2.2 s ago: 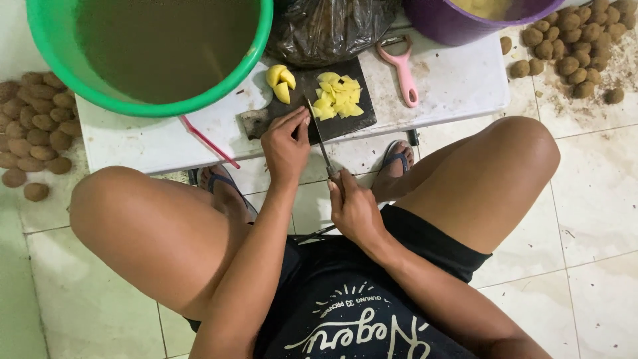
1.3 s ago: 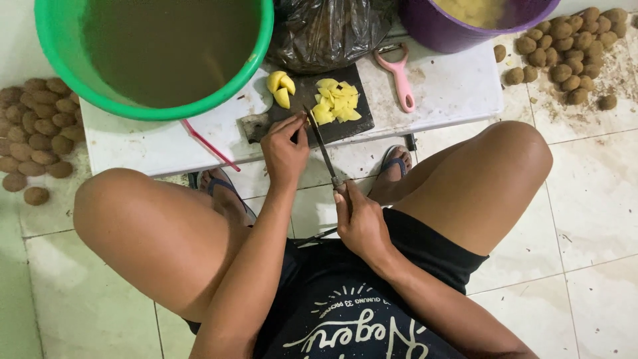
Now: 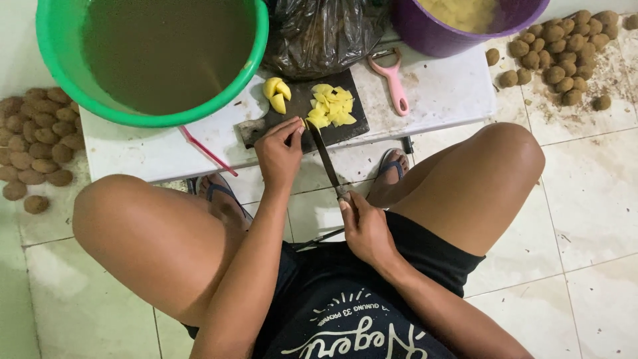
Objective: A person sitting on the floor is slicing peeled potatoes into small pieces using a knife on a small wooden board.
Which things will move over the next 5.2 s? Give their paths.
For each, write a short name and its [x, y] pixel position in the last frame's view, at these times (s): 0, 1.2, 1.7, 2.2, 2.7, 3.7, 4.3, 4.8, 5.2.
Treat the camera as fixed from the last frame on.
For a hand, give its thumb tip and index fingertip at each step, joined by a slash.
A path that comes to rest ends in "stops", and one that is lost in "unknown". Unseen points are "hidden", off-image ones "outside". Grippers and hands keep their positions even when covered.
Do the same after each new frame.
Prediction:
kitchen knife: [333, 177] [323, 168] [331, 177] [350, 171] [340, 169] [325, 172] [322, 168] [332, 172] [329, 174]
right hand: [343, 203]/[346, 194] [326, 192]/[335, 177] [339, 201]/[345, 193] [368, 184]/[363, 194] [351, 197]/[356, 187] [332, 197]/[337, 187] [324, 189]/[333, 178] [343, 198]/[347, 189] [339, 198]/[344, 188]

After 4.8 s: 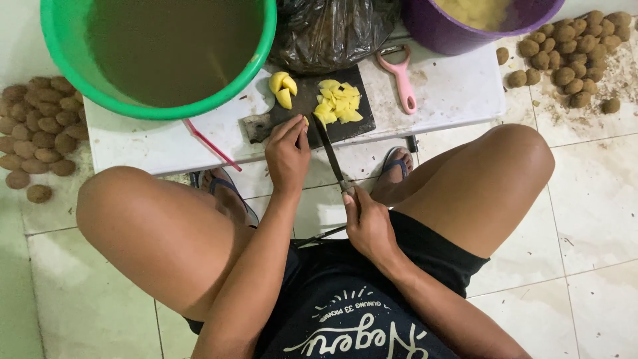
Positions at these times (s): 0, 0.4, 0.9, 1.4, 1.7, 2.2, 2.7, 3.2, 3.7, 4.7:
right hand: [347, 196]/[351, 187] [343, 197]/[349, 186] [341, 196]/[347, 184] [334, 193]/[343, 180] [329, 188]/[340, 175] [344, 195]/[350, 186] [337, 198]/[344, 185] [336, 196]/[343, 184] [337, 192]/[345, 179] [341, 192]/[348, 180]

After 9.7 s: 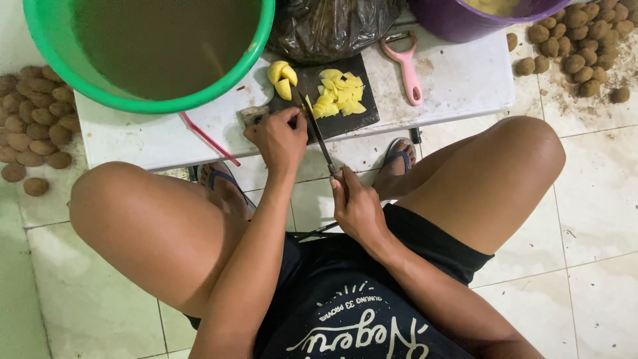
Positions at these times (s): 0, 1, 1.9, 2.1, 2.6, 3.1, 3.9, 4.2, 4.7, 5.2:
kitchen knife: [327, 158] [333, 165] [374, 143] [380, 142] [400, 138] [346, 166] [343, 158] [336, 164] [339, 160] [338, 159]
peeled potato wedge: [283, 89] [283, 89] [283, 89] [283, 89] [283, 89] [284, 103] [299, 113] [302, 113] [296, 114] [298, 110]
left hand: [298, 115]/[299, 113] [292, 119]/[296, 112] [353, 133]/[352, 109] [362, 129]/[356, 104] [331, 115]/[322, 92] [288, 104]/[280, 94] [303, 121]/[298, 100] [305, 113]/[307, 101] [300, 109]/[296, 101] [295, 113]/[299, 102]
right hand: [332, 181]/[339, 167] [342, 189]/[349, 177] [375, 164]/[390, 145] [387, 168]/[399, 149] [410, 175]/[420, 151] [354, 194]/[361, 177] [356, 184]/[361, 170] [347, 187]/[351, 175] stops

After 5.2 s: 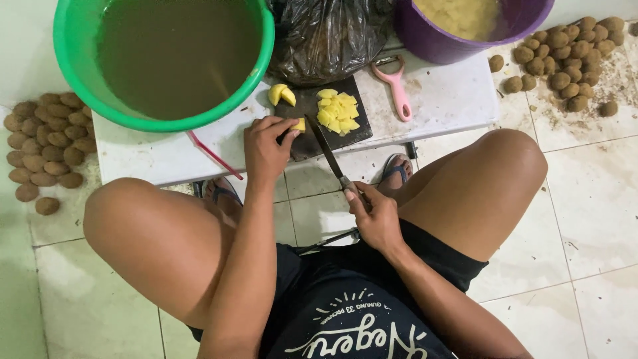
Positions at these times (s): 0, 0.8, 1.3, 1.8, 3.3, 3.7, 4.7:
right hand: [351, 195]/[354, 185] [347, 193]/[351, 182] [347, 194]/[354, 180] [336, 197]/[344, 177] [335, 192]/[344, 175] [343, 195]/[348, 177] [342, 201]/[348, 180]

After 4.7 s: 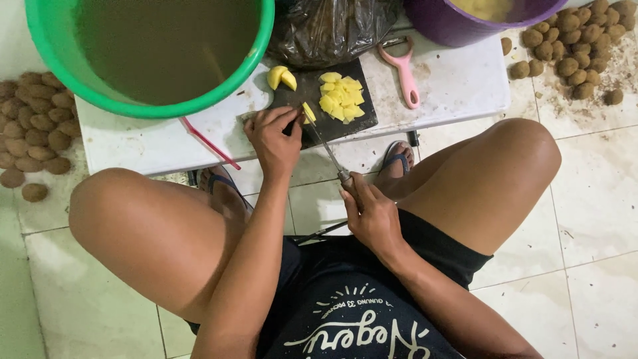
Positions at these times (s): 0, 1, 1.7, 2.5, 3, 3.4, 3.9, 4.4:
right hand: [344, 191]/[350, 169] [336, 177]/[343, 157] [339, 180]/[347, 162] [347, 184]/[354, 167] [349, 184]/[357, 166] [346, 185]/[353, 169] [343, 186]/[351, 170] [340, 183]/[346, 169]

